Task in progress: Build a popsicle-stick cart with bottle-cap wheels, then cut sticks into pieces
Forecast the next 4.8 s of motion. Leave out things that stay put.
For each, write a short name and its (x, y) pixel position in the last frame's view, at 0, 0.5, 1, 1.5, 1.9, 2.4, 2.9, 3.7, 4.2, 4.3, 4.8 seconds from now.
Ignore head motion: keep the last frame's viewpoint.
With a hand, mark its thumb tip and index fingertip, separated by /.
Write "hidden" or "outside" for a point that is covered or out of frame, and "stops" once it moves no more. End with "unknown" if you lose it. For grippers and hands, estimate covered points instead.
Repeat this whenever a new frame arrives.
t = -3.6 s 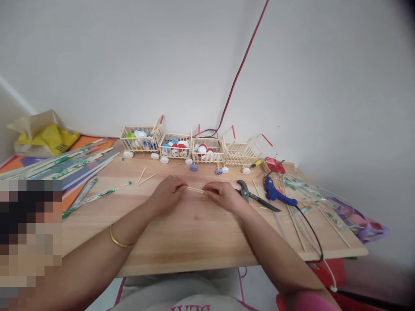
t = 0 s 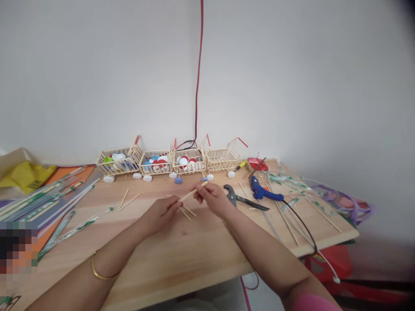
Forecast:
pair of short wooden sticks: (187, 213) (187, 213) (187, 213) (179, 208) (182, 205) (174, 204) (175, 204) (175, 203) (175, 204) (175, 203) (175, 207)
pair of long wooden chopsticks: (193, 192) (203, 191) (185, 212) (157, 192) (159, 194) (167, 190) (174, 192) (174, 191) (174, 191) (174, 191) (171, 193)
left hand: (180, 201)/(178, 211) (119, 244)/(127, 236) unknown
right hand: (199, 185)/(193, 188) (223, 167)/(218, 175) (197, 186)/(197, 189) (185, 207)/(188, 207) (192, 213)/(190, 211) (175, 211)/(174, 211) (176, 213)/(180, 217) (176, 215)/(180, 217) (176, 215)/(178, 216) (176, 215)/(178, 216) (196, 214)/(192, 207)

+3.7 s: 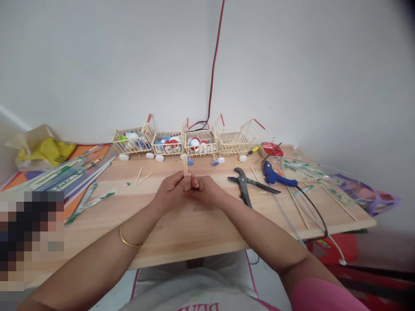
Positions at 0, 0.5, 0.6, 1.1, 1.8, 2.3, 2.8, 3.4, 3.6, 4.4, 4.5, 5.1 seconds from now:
black cutting pliers: (247, 183) (247, 183) (247, 183) (247, 183) (246, 186) (241, 182) (211, 189) (227, 174) (212, 181) (207, 187) (210, 185) (217, 186)
pair of short wooden sticks: (187, 181) (187, 182) (187, 181) (187, 184) (182, 183) (186, 193) (190, 216) (187, 205) (187, 213) (190, 209) (188, 205) (181, 199)
pair of long wooden chopsticks: (185, 170) (186, 170) (185, 170) (183, 172) (178, 169) (185, 177) (193, 196) (187, 186) (190, 194) (194, 193) (192, 189) (186, 182)
left hand: (190, 178)/(195, 180) (193, 178)/(195, 180) (193, 178)/(195, 179) (189, 176)/(192, 178) (184, 172)/(187, 171) (191, 179)/(193, 180) (199, 199)/(202, 200) (193, 186)/(195, 186) (195, 196)/(198, 198) (199, 198)/(203, 200) (197, 193)/(201, 194) (192, 185)/(193, 188)
right hand: (187, 193)/(191, 195) (187, 193)/(189, 194) (187, 193)/(188, 194) (207, 192)/(203, 186) (263, 190)/(265, 186) (265, 192)/(264, 193) (223, 194)/(221, 199) (223, 190)/(222, 184) (221, 189)/(222, 183) (205, 211)/(203, 178) (210, 207)/(206, 176) (220, 209)/(210, 193)

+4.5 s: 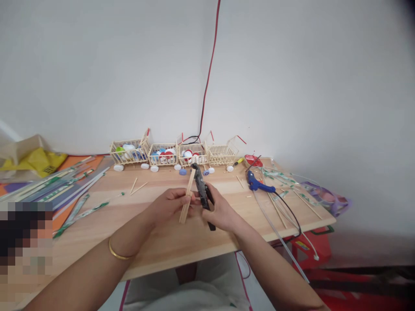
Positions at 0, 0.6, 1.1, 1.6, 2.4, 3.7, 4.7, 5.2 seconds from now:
black cutting pliers: (203, 192) (209, 193) (201, 199) (198, 202) stops
pair of short wooden sticks: (185, 208) (180, 203) (174, 219) (172, 220) (169, 219) stops
pair of long wooden chopsticks: (188, 194) (183, 188) (182, 202) (180, 204) stops
left hand: (193, 197)/(196, 199) (189, 190)/(189, 193) (191, 198)/(192, 203) (190, 201)/(190, 205) (190, 199)/(190, 205) (187, 200)/(186, 203) stops
right hand: (204, 211)/(200, 184) (213, 211)/(203, 198) (209, 215)/(201, 210) (205, 213)/(201, 214) (202, 210)/(204, 214) (194, 208)/(202, 215) stops

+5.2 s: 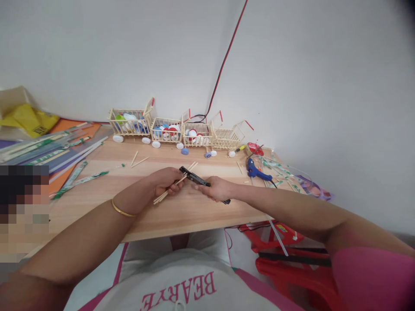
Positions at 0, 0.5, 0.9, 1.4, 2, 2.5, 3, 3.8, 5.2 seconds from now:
black cutting pliers: (198, 180) (197, 175) (194, 170) (195, 172) (196, 174) (196, 175) (198, 174) (198, 173) (196, 171)
pair of long wooden chopsticks: (178, 181) (179, 175) (176, 169) (174, 172) (175, 172) (175, 172) (176, 171) (176, 172) (183, 167)
left hand: (187, 177)/(185, 180) (188, 171)/(186, 177) (183, 165)/(180, 172) (182, 168)/(179, 170) (179, 168)/(175, 174) (177, 166)/(176, 173) (179, 164)/(177, 172) (178, 165)/(176, 171) (179, 172)/(179, 175)
right hand: (193, 187)/(201, 193) (193, 181)/(206, 192) (190, 177)/(201, 184) (189, 179)/(202, 187) (187, 180)/(203, 189) (188, 178)/(202, 189) (190, 179)/(201, 188) (191, 181)/(202, 189) (192, 177)/(205, 185)

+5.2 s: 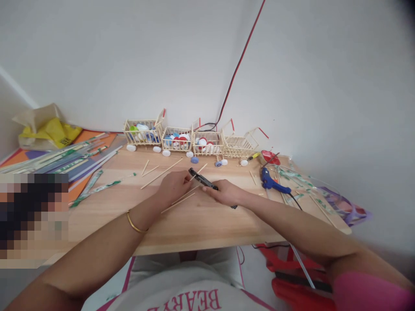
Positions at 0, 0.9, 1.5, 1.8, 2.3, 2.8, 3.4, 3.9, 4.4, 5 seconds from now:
black cutting pliers: (207, 182) (220, 173) (220, 178) (222, 178) (231, 177) stops
pair of long wooden chopsticks: (193, 177) (162, 172) (174, 171) (185, 177) (187, 171) (193, 169) (193, 169) (190, 167) (188, 169) (189, 164)
left hand: (189, 182)/(188, 185) (189, 177)/(185, 181) (177, 165)/(177, 166) (187, 179)/(184, 182) (190, 167)/(186, 172) (196, 173)/(194, 175) (194, 174)/(191, 178) (193, 168)/(195, 170) (191, 166)/(193, 169) (191, 165)/(191, 168)
right hand: (202, 188)/(215, 198) (218, 182)/(224, 183) (217, 192)/(227, 172) (218, 186)/(225, 168) (203, 182)/(201, 178) (187, 180)/(186, 183) (185, 182)/(187, 186) (185, 184)/(188, 189) (186, 185)/(189, 184) (196, 185)/(197, 178)

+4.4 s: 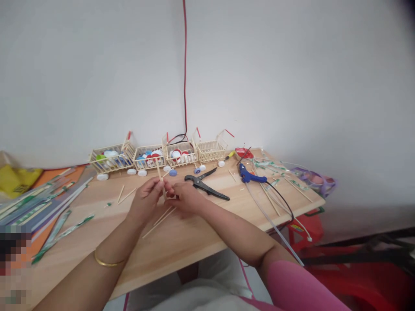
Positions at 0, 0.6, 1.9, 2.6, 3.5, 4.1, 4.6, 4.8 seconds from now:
black cutting pliers: (203, 184) (203, 184) (193, 196) (190, 201) (186, 200) (190, 194) (217, 186) (217, 186)
pair of long wooden chopsticks: (162, 184) (160, 179) (164, 199) (163, 209) (163, 211) (151, 213) hidden hidden
left hand: (164, 181)/(167, 184) (164, 180)/(166, 182) (174, 191)/(174, 195) (176, 196)/(176, 201) (176, 198)/(175, 202) (171, 195)/(169, 198) (168, 193)/(162, 195) (170, 209)/(163, 210)
right hand: (166, 201)/(169, 199) (175, 198)/(175, 191) (196, 209)/(188, 202) (193, 216)/(189, 211) (184, 209)/(196, 213) (191, 206)/(203, 207) (217, 197)/(225, 182) (216, 199)/(224, 179)

